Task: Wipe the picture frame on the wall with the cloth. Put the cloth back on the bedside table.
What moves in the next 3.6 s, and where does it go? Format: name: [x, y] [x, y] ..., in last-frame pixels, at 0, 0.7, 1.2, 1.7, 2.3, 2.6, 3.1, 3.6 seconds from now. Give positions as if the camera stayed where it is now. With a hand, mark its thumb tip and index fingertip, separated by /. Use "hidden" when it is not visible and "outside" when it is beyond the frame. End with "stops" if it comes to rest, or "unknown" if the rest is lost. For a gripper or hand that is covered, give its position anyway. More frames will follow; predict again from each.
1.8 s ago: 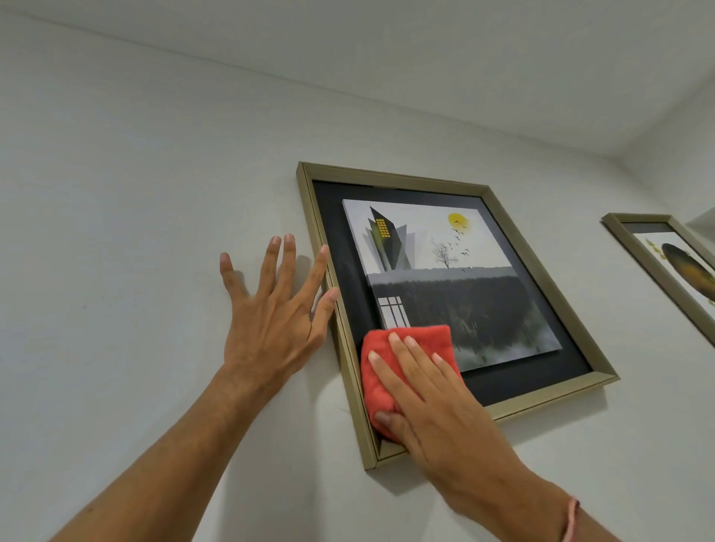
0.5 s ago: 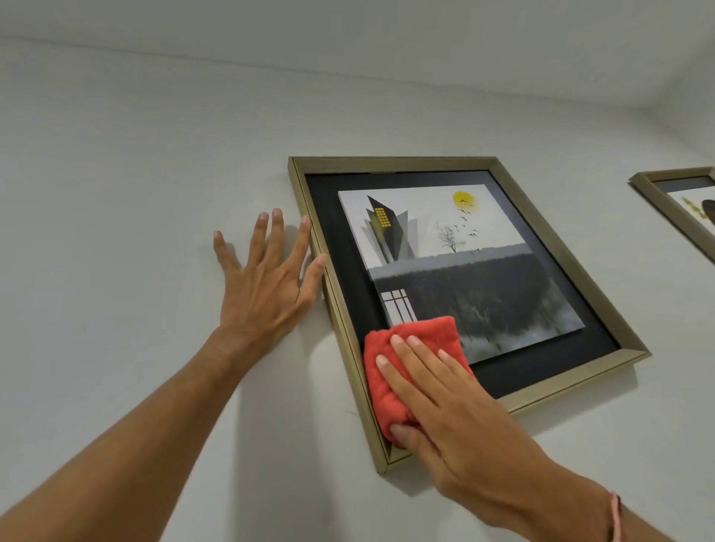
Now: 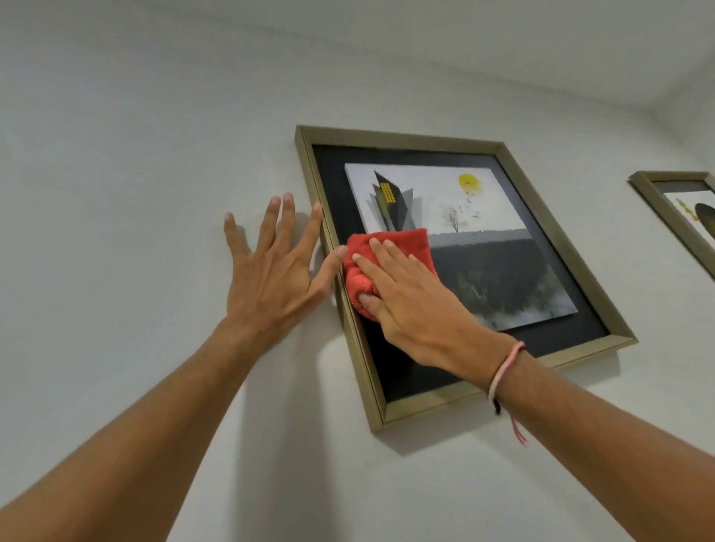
red cloth: [387, 269] [439, 376] [515, 357] [431, 406] outside hidden hidden hidden
left hand: [339, 252]/[313, 199] [341, 258]/[314, 204] [341, 258]/[315, 203] [336, 272]/[321, 220] outside unknown
right hand: [360, 292]/[359, 246] [419, 418]/[403, 362] [515, 385]/[490, 338] [423, 380]/[391, 367] outside unknown

